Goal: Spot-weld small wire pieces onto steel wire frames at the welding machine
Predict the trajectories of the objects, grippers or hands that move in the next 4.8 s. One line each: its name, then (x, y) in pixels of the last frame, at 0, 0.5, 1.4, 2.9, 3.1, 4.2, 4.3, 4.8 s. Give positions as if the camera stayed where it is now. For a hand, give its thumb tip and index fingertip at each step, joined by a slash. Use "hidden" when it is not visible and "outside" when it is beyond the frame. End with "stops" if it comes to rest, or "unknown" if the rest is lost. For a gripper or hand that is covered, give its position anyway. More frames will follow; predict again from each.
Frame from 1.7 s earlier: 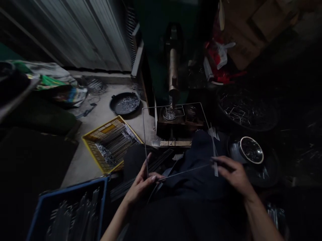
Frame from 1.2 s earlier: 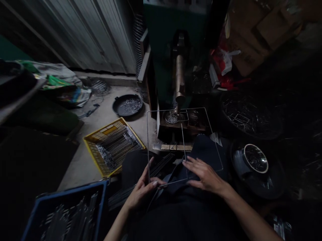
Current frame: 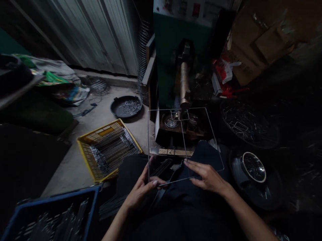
rectangular steel wire frame: (184, 143) (181, 140) (175, 101) (206, 163) (199, 161) (190, 147) (192, 142) (182, 138)
straight steel wire rod: (184, 143) (183, 140) (175, 101) (202, 167) (197, 163) hidden hidden hidden
left hand: (158, 178)/(152, 159) (158, 172)/(150, 155) (155, 122)/(150, 109) (163, 186)/(171, 174) (171, 181)/(167, 186) (175, 153)/(172, 153) (176, 150)/(172, 152) (166, 149)/(165, 153)
right hand: (193, 179)/(185, 162) (191, 173)/(184, 157) (184, 121)/(185, 113) (221, 172)/(220, 171) (225, 166)/(222, 166) (254, 166)/(256, 165) (258, 167)/(260, 167) (195, 133)/(194, 136)

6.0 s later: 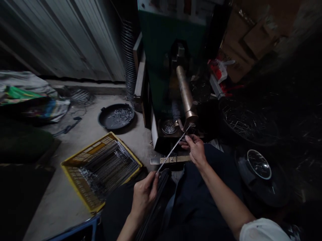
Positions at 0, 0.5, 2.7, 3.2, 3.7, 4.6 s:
rectangular steel wire frame: (174, 148) (173, 147) hidden hidden (189, 149) (187, 134)
right hand: (186, 136)/(186, 137) (185, 133)/(185, 134) (261, 161)/(260, 160) (265, 161)/(264, 161) (255, 152)/(251, 150) (184, 141)/(185, 143)

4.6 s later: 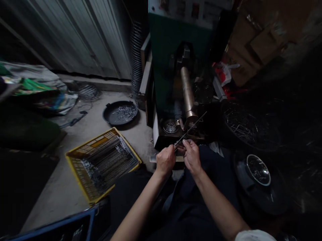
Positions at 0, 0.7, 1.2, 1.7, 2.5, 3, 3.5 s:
rectangular steel wire frame: (187, 134) (186, 131) (188, 129) (194, 128) (182, 143) (66, 171) hidden
left hand: (174, 148)/(174, 152) (175, 142)/(176, 146) (175, 140)/(175, 145) (177, 135)/(176, 139) (164, 148)/(164, 151) (46, 191)/(50, 190) (101, 190)/(101, 191)
right hand: (183, 140)/(184, 142) (184, 133)/(186, 135) (185, 133)/(185, 136) (187, 131)/(188, 136) (170, 182)/(172, 183) (167, 198)/(169, 199) (174, 188)/(175, 189)

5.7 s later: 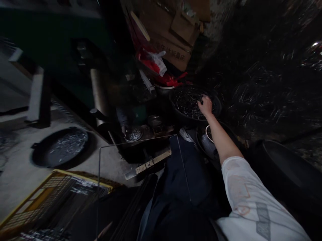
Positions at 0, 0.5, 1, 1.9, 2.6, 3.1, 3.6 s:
rectangular steel wire frame: hidden hidden (145, 184) (152, 182) (153, 175) (152, 175) (150, 175)
small U-shaped wire piece: hidden hidden (188, 115) (143, 146) (141, 143) (139, 143) (134, 143)
right hand: (198, 102)/(198, 101) (198, 106)/(198, 99) (188, 105)/(189, 109) (140, 138)/(145, 138) (137, 134)/(145, 133) (135, 133)/(142, 132) (131, 133)/(139, 132)

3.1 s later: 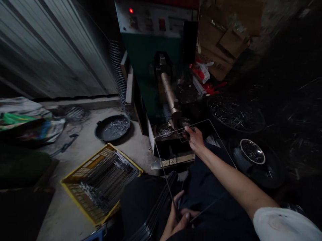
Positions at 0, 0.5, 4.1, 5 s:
rectangular steel wire frame: (191, 167) (190, 166) (192, 158) (184, 156)
small U-shaped wire piece: (185, 136) (182, 135) (181, 130) (175, 130)
left hand: (188, 214)/(183, 191) (186, 212)/(181, 189) (195, 205)/(167, 187) (174, 202)/(159, 182)
right hand: (185, 127)/(189, 128) (183, 125)/(187, 127) (240, 165)/(240, 164) (204, 194)/(190, 172)

